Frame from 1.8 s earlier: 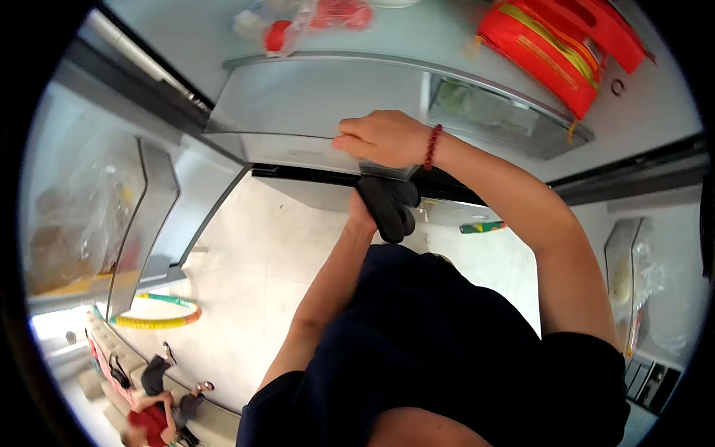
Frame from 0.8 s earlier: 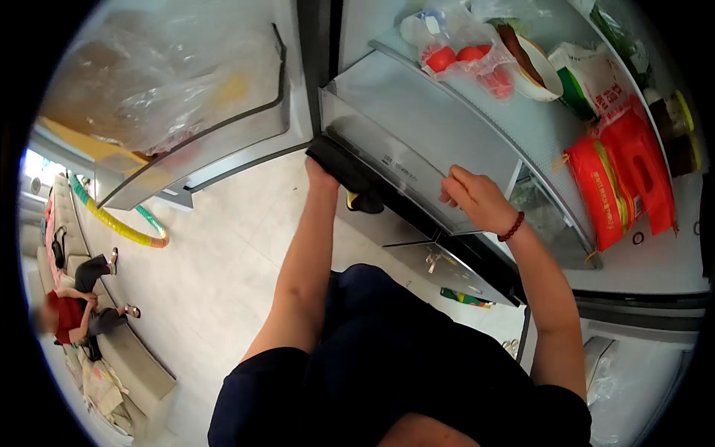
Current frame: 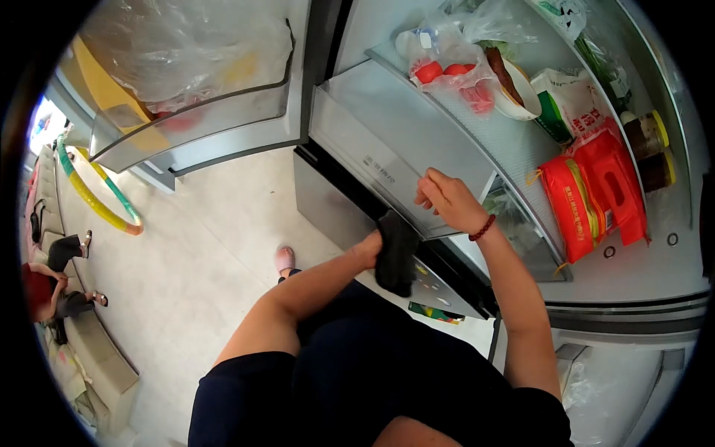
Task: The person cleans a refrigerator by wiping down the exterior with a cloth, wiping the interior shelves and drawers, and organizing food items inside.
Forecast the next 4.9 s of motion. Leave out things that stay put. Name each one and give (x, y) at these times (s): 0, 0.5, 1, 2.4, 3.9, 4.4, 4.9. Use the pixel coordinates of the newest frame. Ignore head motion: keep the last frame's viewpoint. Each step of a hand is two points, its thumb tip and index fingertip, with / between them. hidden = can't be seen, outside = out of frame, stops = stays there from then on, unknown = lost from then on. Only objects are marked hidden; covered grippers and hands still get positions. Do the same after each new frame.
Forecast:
gray and yellow cleaning cloth: (397, 253) (307, 225) (285, 229) (372, 225) (450, 249) (451, 251) (440, 247)
empty clear fridge drawer: (397, 151) (395, 156) (398, 153) (400, 155) (435, 171) (444, 152) (444, 152)
left hand: (397, 221)/(410, 230) (293, 204)/(314, 183) (300, 222)/(308, 187) (358, 181)/(375, 203) (424, 179)/(416, 196) (427, 153)/(425, 174) (430, 150)/(429, 175)
right hand: (421, 181)/(429, 194) (423, 181)/(428, 195) (428, 204)/(437, 172) (422, 245)/(419, 231) (450, 239)/(458, 230) (485, 247)/(469, 238) (484, 248)/(464, 237)

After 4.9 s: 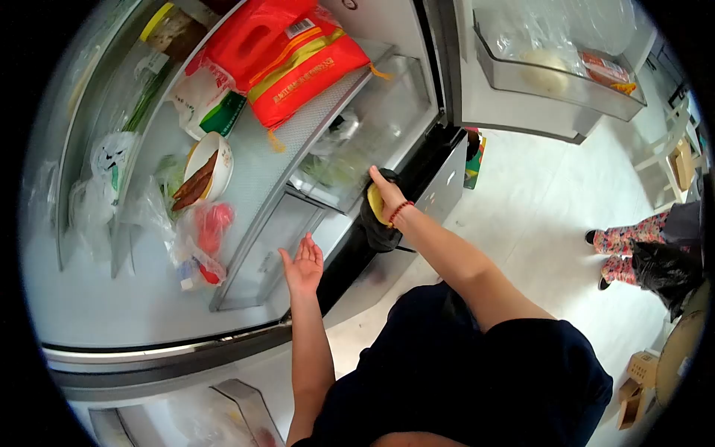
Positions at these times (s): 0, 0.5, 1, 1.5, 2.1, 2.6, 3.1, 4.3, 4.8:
gray and yellow cleaning cloth: (378, 212) (411, 242) (425, 250) (424, 245) (412, 232) (405, 257) (449, 279) (480, 300) (449, 266)
clear fridge drawer with vegetables: (360, 136) (382, 158) (387, 161) (391, 154) (409, 151) (384, 144) (374, 135) hidden (361, 121)
left hand: (278, 247)/(303, 238) (305, 242)/(329, 234) (327, 192)/(337, 193) (337, 202)/(340, 193) (388, 211)/(366, 169) (387, 203)/(383, 179) (359, 182)/(347, 160) (432, 179)/(425, 162) (401, 213)/(395, 190)
right hand: (372, 167)/(369, 180) (416, 205)/(405, 207) (428, 214)/(412, 219) (428, 211)/(417, 214) (400, 197)/(393, 213) (387, 237)/(380, 243) (445, 254)/(431, 258) (503, 285)/(489, 273) (468, 253)/(448, 248)

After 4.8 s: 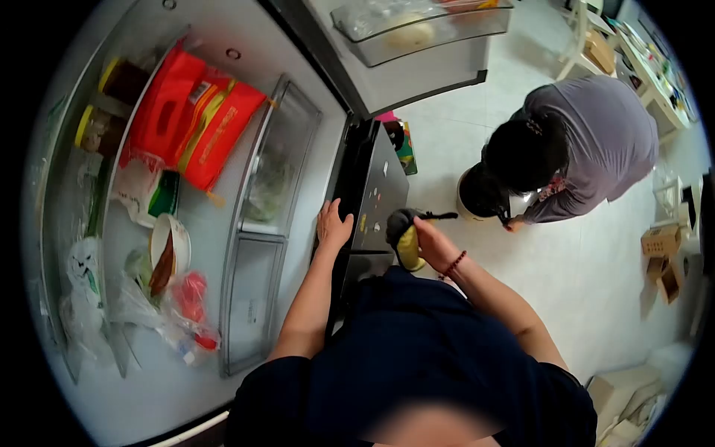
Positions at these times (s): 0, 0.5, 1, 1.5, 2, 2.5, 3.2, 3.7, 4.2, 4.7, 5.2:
gray and yellow cleaning cloth: (407, 238) (290, 167) (329, 152) (320, 191) (335, 167) (338, 155) (325, 210) (345, 178) (354, 157) (352, 193) (334, 236)
left hand: (349, 216)/(335, 199) (313, 240)/(301, 228) (316, 248)/(302, 231) (313, 249)/(304, 244) (313, 248)/(310, 247) (312, 246)/(308, 246) (311, 251)/(309, 255) (311, 248)/(310, 253) (311, 247)/(310, 252) (304, 245)/(304, 249) (352, 293)/(352, 293)
right hand: (417, 218)/(399, 223) (296, 197)/(298, 206) (318, 181)/(336, 175) (317, 241)/(318, 235) (324, 207)/(327, 205) (337, 170)/(331, 168) (316, 244)/(303, 236) (340, 189)/(343, 178) (342, 173)/(349, 167) (357, 191)/(352, 189) (337, 251)/(328, 253)

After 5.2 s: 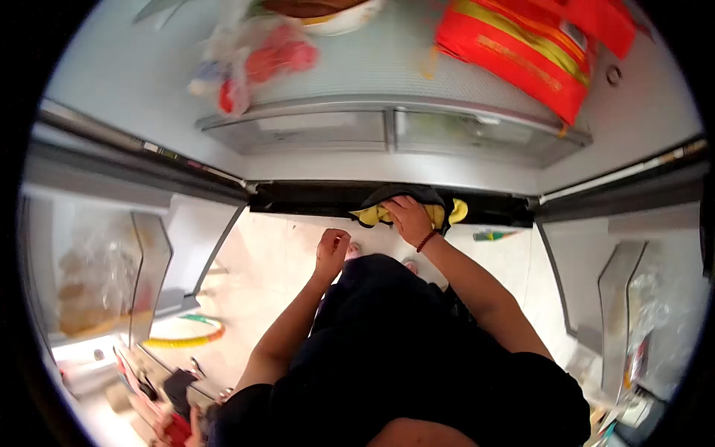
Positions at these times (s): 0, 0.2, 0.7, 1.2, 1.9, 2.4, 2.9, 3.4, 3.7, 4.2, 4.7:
gray and yellow cleaning cloth: (407, 208) (387, 197) (309, 185) (279, 185) (301, 238) (272, 203) (280, 207) (323, 213) (310, 220) (304, 217) (319, 218)
left hand: (345, 238)/(345, 237) (326, 237)/(327, 237) (286, 233)/(291, 230) (287, 231)/(294, 226) (286, 243)/(293, 229) (262, 207)/(262, 199) (285, 200)/(291, 206) (326, 211)/(326, 216) (300, 224)/(302, 219) (308, 210)/(309, 207) (325, 212)/(322, 211)
right hand: (390, 214)/(385, 203) (381, 203)/(375, 189) (310, 195)/(312, 169) (272, 191)/(260, 185) (281, 201)/(280, 205) (295, 190)/(272, 179) (300, 182)/(273, 178) stops

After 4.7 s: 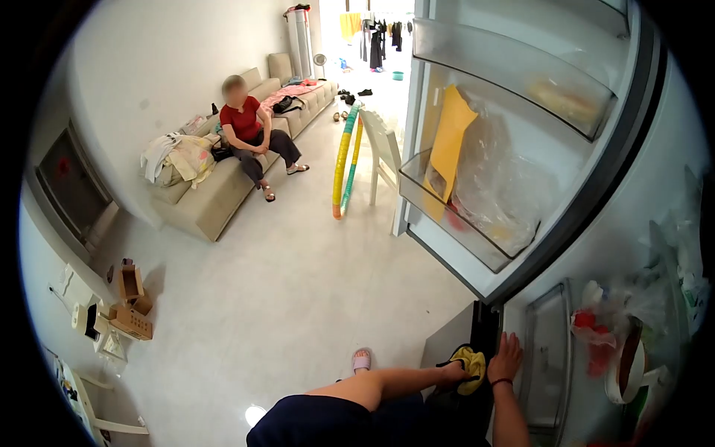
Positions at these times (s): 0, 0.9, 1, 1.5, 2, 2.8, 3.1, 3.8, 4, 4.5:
gray and yellow cleaning cloth: (467, 369) (467, 368) (468, 369) (470, 370) (484, 375) (495, 342) (497, 340) (503, 350) (491, 335) (483, 347)
left hand: (473, 376)/(470, 370) (473, 369)/(477, 367) (471, 369)/(475, 368) (468, 364)/(469, 365) (479, 369)/(481, 369) (477, 343)/(479, 352) (472, 339)/(479, 349) (469, 333)/(475, 342) (475, 336)/(481, 344) (471, 341)/(474, 350)
right hand: (499, 356)/(506, 335) (502, 356)/(508, 336) (499, 353)/(505, 334) (497, 356)/(507, 336) (492, 390)/(500, 371) (489, 368)/(500, 350) (499, 367)/(504, 359) (543, 328)/(548, 321) (499, 317)/(509, 307) (488, 312)/(492, 298)

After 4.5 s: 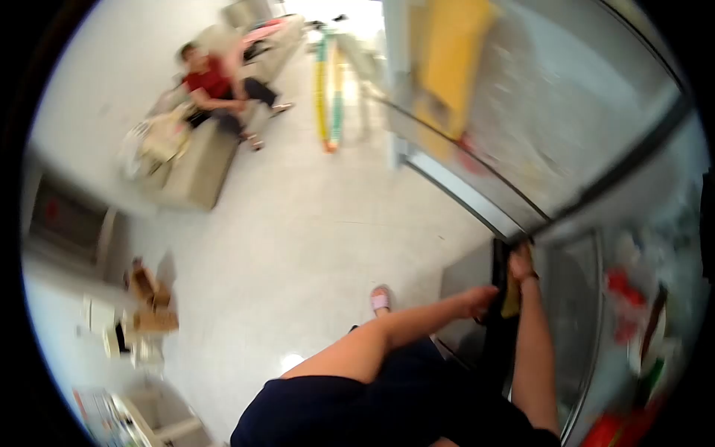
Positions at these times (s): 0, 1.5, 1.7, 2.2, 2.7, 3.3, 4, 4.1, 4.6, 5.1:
gray and yellow cleaning cloth: (506, 291) (492, 272) (493, 285) (486, 365) (502, 318) (494, 348) (511, 310) (536, 295) (519, 194) (609, 142)
large clear plastic bag: (531, 117) (531, 117) (531, 117) (531, 117) (531, 117) (531, 117) (531, 117) (531, 117) (526, 94) (619, 73)
yellow paper pouch: (449, 67) (449, 67) (449, 67) (449, 67) (449, 67) (449, 67) (477, 56) (475, 54) (468, 54) (463, 55)
left hand: (493, 287)/(496, 294) (476, 274)/(476, 275) (480, 298)/(481, 298) (457, 369)/(469, 370) (492, 314)/(495, 310) (493, 236)/(497, 227) (498, 97)/(465, 36) (495, 92)/(455, 35) (498, 89)/(461, 34) (495, 117)/(443, 7)
right hand: (509, 250)/(511, 233) (489, 274)/(490, 262) (488, 296)/(492, 285) (484, 366)/(487, 355) (498, 330)/(510, 311) (503, 347)/(523, 325) (517, 330)/(548, 294) (544, 319)/(578, 275) (503, 171)/(519, 130) (659, 116)/(638, 96)

